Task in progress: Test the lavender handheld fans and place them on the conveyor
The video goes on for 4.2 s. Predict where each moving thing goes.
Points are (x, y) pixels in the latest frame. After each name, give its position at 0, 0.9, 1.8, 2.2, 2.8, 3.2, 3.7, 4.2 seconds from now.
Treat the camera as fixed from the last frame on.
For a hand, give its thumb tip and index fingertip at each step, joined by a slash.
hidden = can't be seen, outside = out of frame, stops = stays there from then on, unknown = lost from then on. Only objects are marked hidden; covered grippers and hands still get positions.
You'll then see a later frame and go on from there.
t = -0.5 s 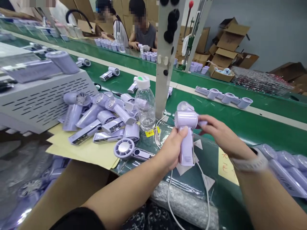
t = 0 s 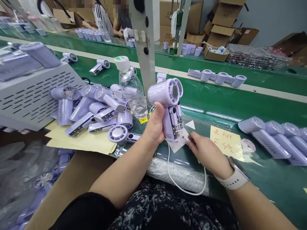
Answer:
lavender handheld fan: (167, 107) (161, 117) (160, 117) (179, 106) (189, 114) (190, 117) (188, 116) (185, 115)
lavender handheld fan: (178, 105) (177, 107) (177, 107) (228, 119) (215, 122) (209, 124) stops
white charging cable: (185, 192) (175, 206) (180, 202) (188, 191) stops
left hand: (159, 100)/(174, 106) (137, 100)/(167, 116) (138, 107)/(171, 116) (181, 108)/(182, 114) (197, 131)/(194, 119) (197, 133)/(194, 125) (196, 127)/(190, 123) (192, 124)/(188, 120)
right hand: (186, 144)/(189, 146) (180, 145)/(177, 155) (188, 137)/(187, 151) (207, 132)/(210, 124) (210, 132)/(206, 127) (206, 133)/(200, 125) (207, 131)/(202, 129) (208, 129)/(203, 126)

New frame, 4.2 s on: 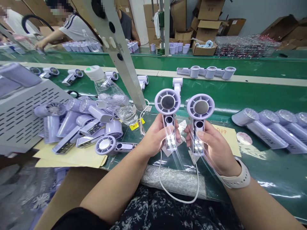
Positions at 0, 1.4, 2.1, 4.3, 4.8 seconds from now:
lavender handheld fan: (168, 118) (171, 123) (184, 125) outside outside
lavender handheld fan: (199, 121) (207, 130) (212, 127) hidden hidden
left hand: (176, 126)/(174, 121) (169, 120)/(179, 124) (180, 140)/(176, 121) (243, 135)/(241, 109) (190, 147)/(192, 149)
right hand: (194, 129)/(190, 126) (211, 120)/(199, 129) (216, 118)/(208, 116) outside outside

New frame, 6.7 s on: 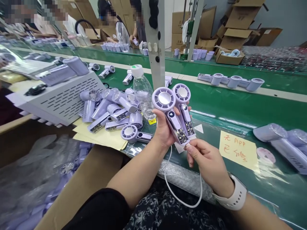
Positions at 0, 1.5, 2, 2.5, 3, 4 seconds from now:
lavender handheld fan: (170, 114) (194, 110) (200, 116) (205, 118) (203, 119) (202, 120)
lavender handheld fan: (185, 109) (218, 122) (220, 124) (219, 126) (220, 125) (222, 135)
white charging cable: (182, 204) (193, 191) stops
left hand: (157, 102)/(178, 116) (188, 112)/(189, 114) (203, 133)/(195, 125) (204, 129)/(197, 126) (203, 130)/(196, 125) (202, 134)/(199, 125)
right hand: (183, 144)/(186, 156) (216, 129)/(215, 126) (217, 131)/(214, 126) (217, 129)/(215, 128) (218, 130)/(214, 127) (231, 125)/(219, 134)

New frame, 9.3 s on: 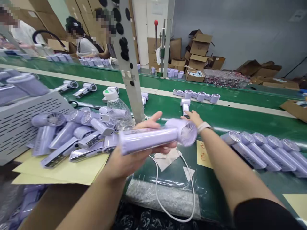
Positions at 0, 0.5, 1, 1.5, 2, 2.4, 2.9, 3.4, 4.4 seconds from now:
lavender handheld fan: (158, 137) (153, 130) (155, 136) (144, 135) (147, 131) (143, 134) (132, 134) (137, 139) (169, 153)
lavender handheld fan: hidden (168, 116) (163, 132) (155, 127) (157, 129) (156, 129) (148, 129) (154, 130) (180, 165)
white charging cable: (175, 218) (175, 218) (179, 221) (178, 216) (166, 224) (163, 228) (155, 229) (159, 228) (186, 207)
pale wiping cloth: (166, 158) (166, 158) (166, 158) (166, 158) (166, 158) (166, 158) (166, 158) (166, 158) (187, 145)
left hand: (151, 144)/(156, 129) (158, 128)/(157, 126) (153, 125)/(161, 132) (150, 129)/(151, 135) (139, 123)/(153, 131) (126, 123)/(151, 135) (118, 128)/(145, 137) (121, 138)/(148, 141) (159, 146)/(174, 166)

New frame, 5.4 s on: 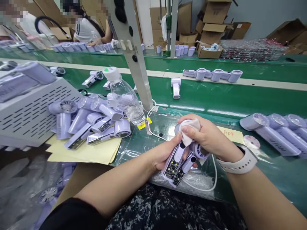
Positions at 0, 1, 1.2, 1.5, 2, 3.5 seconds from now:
lavender handheld fan: (177, 153) (174, 136) (179, 125) (170, 114) (174, 114) (175, 117)
lavender handheld fan: (190, 162) (205, 130) (208, 123) (214, 112) (206, 114) (204, 117)
left hand: (178, 130)/(184, 158) (176, 158)/(182, 145) (184, 137)/(180, 124) (186, 129)/(180, 113) (184, 128)/(182, 120) (183, 126)/(181, 117)

